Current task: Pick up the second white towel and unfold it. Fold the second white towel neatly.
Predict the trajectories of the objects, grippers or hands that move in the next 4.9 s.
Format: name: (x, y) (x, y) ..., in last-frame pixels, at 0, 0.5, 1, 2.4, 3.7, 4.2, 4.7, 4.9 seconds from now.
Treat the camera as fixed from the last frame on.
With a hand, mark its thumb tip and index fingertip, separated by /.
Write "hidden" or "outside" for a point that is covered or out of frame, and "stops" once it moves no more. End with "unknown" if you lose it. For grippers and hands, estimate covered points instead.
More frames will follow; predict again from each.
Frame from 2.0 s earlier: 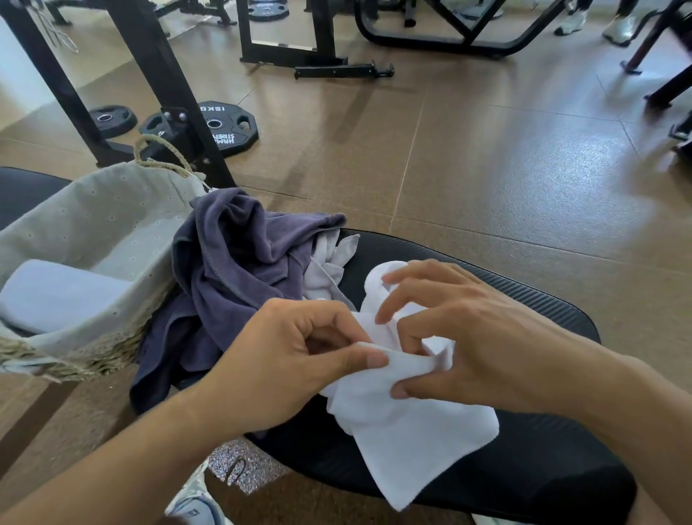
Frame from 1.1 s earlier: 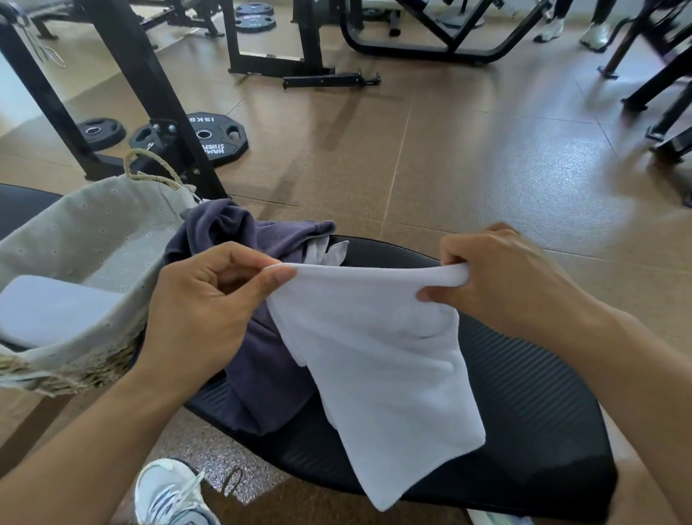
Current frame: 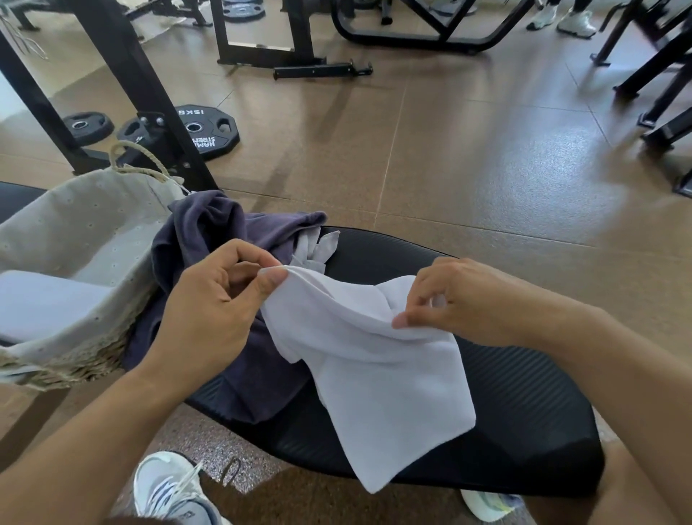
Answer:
white towel: (381, 366) (376, 365) (379, 349) (401, 346) (644, 441) (431, 377) (437, 340) (438, 350)
left hand: (282, 270)/(280, 272) (271, 268)/(268, 274) (268, 270)/(267, 276) (282, 271)/(290, 283) (163, 87)/(196, 136) (336, 255)/(327, 258) (343, 230)/(337, 230) (350, 236)/(348, 227)
right hand: (392, 324)/(410, 325) (432, 307)/(430, 299) (471, 258)/(461, 261) (510, 227)/(515, 234) unknown

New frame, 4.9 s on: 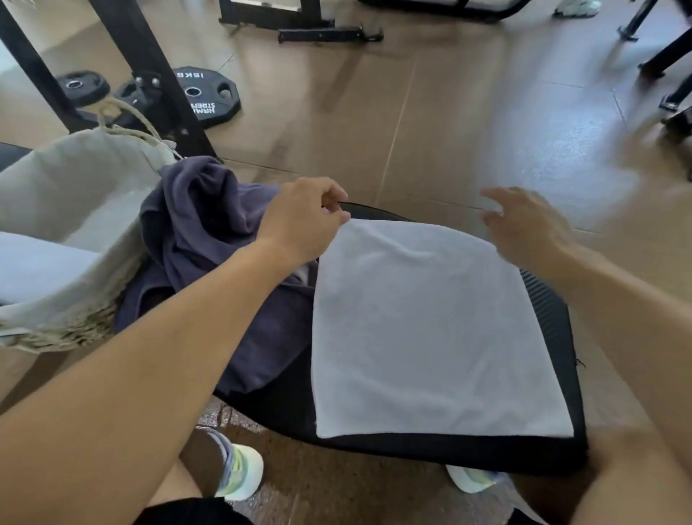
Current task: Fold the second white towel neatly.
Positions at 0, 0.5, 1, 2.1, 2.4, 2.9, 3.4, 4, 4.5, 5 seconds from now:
white towel: (430, 330) (422, 333) (420, 330) (437, 306) (442, 296) (441, 302) (442, 302) (439, 303) (442, 306) (442, 308)
left hand: (348, 211)/(345, 202) (396, 316)/(378, 262) (396, 307)/(387, 258) (379, 276)/(370, 308) (376, 336)/(375, 311) (380, 305)/(373, 313) (381, 296)/(372, 306) (374, 307)/(374, 313) (392, 322)/(374, 332) (393, 313)/(383, 317)
right hand: (482, 211)/(477, 191) (424, 298)/(428, 252) (418, 300)/(430, 250) (364, 328)/(378, 346) (375, 313)/(377, 317) (373, 315)/(399, 297) (376, 313)/(390, 311) (380, 306)/(386, 307) (381, 308)/(391, 304) (382, 313)/(394, 294)

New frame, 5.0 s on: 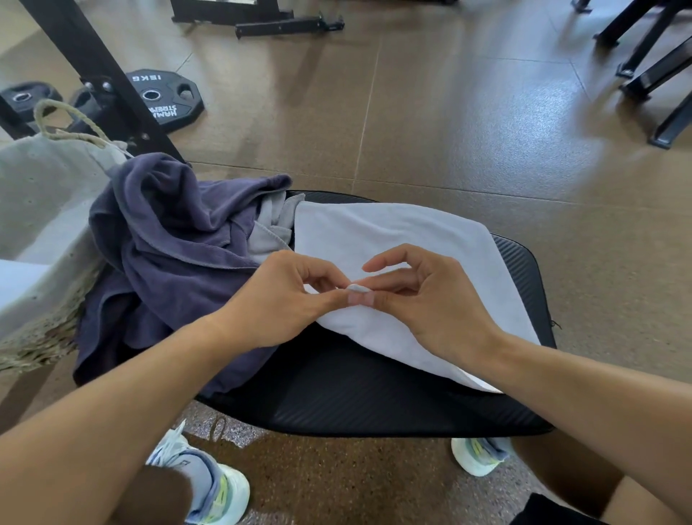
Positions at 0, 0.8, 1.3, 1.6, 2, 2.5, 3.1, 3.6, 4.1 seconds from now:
white towel: (413, 284) (391, 229) (414, 172) (422, 203) (446, 327) (409, 319) (407, 327) (397, 314) (394, 317)
left hand: (365, 294)/(356, 300) (271, 176)/(274, 186) (268, 97)/(272, 106) (271, 119)/(257, 139) (282, 165)/(278, 178) (299, 190)/(301, 196) (382, 278)/(362, 232) (544, 415)/(553, 341) (538, 414)/(534, 396)
right hand: (354, 295)/(365, 275) (474, 223)/(495, 216) (523, 154)/(611, 161) (524, 209)/(615, 166) (548, 183)/(612, 163) (472, 202)/(488, 197) (460, 213)/(476, 225) (474, 208)/(484, 227) (477, 204)/(483, 217)

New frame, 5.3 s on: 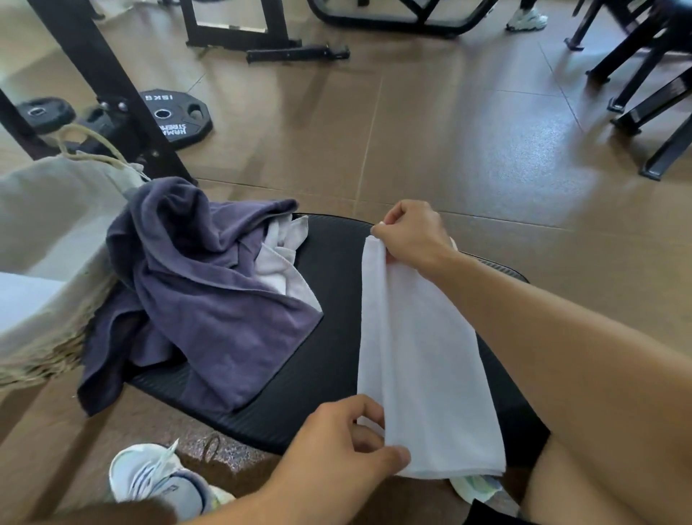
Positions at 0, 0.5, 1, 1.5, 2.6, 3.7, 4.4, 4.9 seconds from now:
white towel: (427, 363) (420, 359) (419, 356) (419, 352) (411, 353) (414, 333) (410, 352) (420, 328)
left hand: (409, 450)/(394, 433) (378, 455)/(368, 435) (366, 380)/(344, 373) (391, 339)/(397, 294) (388, 264)/(387, 231) (374, 309)/(383, 275) (368, 323)/(382, 295) (409, 361)/(402, 342)
right hand: (377, 225)/(384, 228) (368, 230)/(370, 237) (372, 246)/(358, 245) (409, 275)/(405, 242) (410, 285)/(424, 236) (371, 397)/(382, 324) (396, 460)/(356, 409) (418, 342)/(411, 336)

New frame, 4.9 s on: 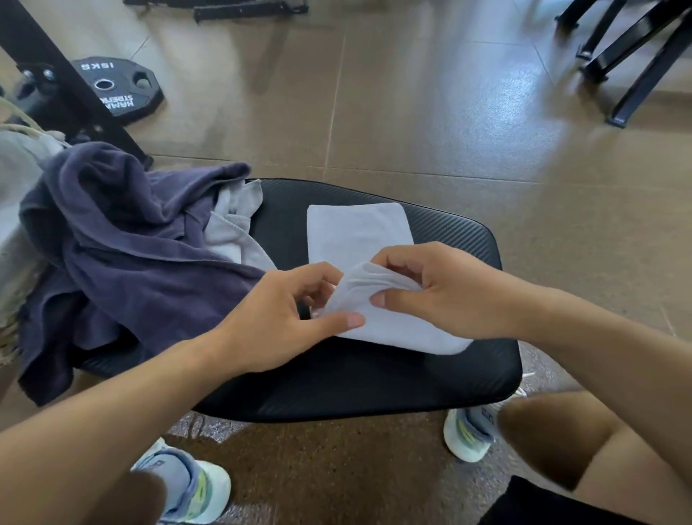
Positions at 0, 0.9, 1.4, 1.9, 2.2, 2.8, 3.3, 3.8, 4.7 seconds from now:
white towel: (373, 284) (372, 276) (380, 308) (368, 298) (370, 296) (381, 322) (387, 332) (367, 213) (359, 276)
left hand: (361, 317)/(356, 299) (352, 267)/(327, 279) (345, 271)/(327, 283) (322, 247)/(314, 257) (326, 250)/(308, 248) (339, 289)/(321, 274) (363, 313)/(337, 292) (351, 232)/(320, 206) (333, 260)/(327, 258)
right hand: (372, 297)/(365, 293) (400, 288)/(386, 259) (400, 280)/(405, 277) (379, 250)/(384, 246) (383, 249)/(382, 238) (391, 273)/(394, 258) (391, 290)/(369, 256) (377, 236)/(384, 208) (377, 257)/(364, 250)

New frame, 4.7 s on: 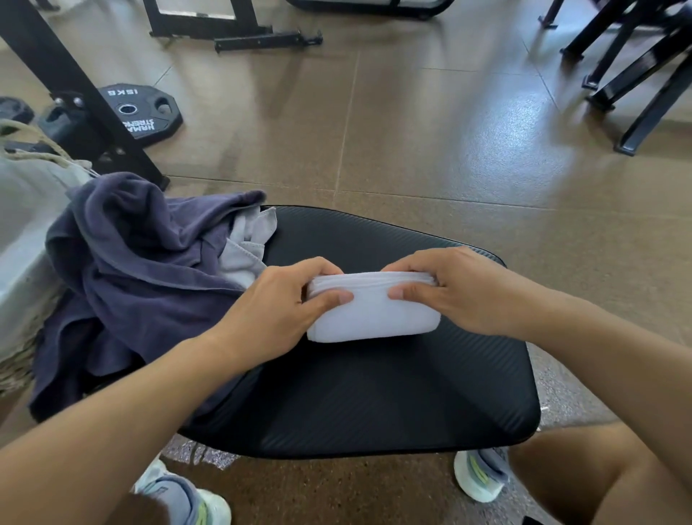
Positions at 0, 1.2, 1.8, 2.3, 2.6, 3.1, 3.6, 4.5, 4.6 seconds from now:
white towel: (373, 307) (378, 328) (367, 285) (381, 309) (383, 314) (382, 312) (378, 319) (378, 315) (378, 311)
left hand: (348, 290)/(341, 289) (351, 351)/(347, 312) (336, 302)/(352, 263) (352, 300)/(342, 281) (358, 314)/(350, 292) (364, 304)/(350, 287) (369, 313)/(355, 305) (367, 330)/(356, 265) (371, 346)/(359, 265)
right hand: (391, 289)/(377, 281) (400, 344)/(387, 301) (388, 300)/(395, 266) (401, 312)/(402, 273) (403, 326)/(400, 297) (392, 319)/(382, 276) (383, 323)/(363, 292) (387, 323)/(372, 269) (388, 334)/(374, 266)

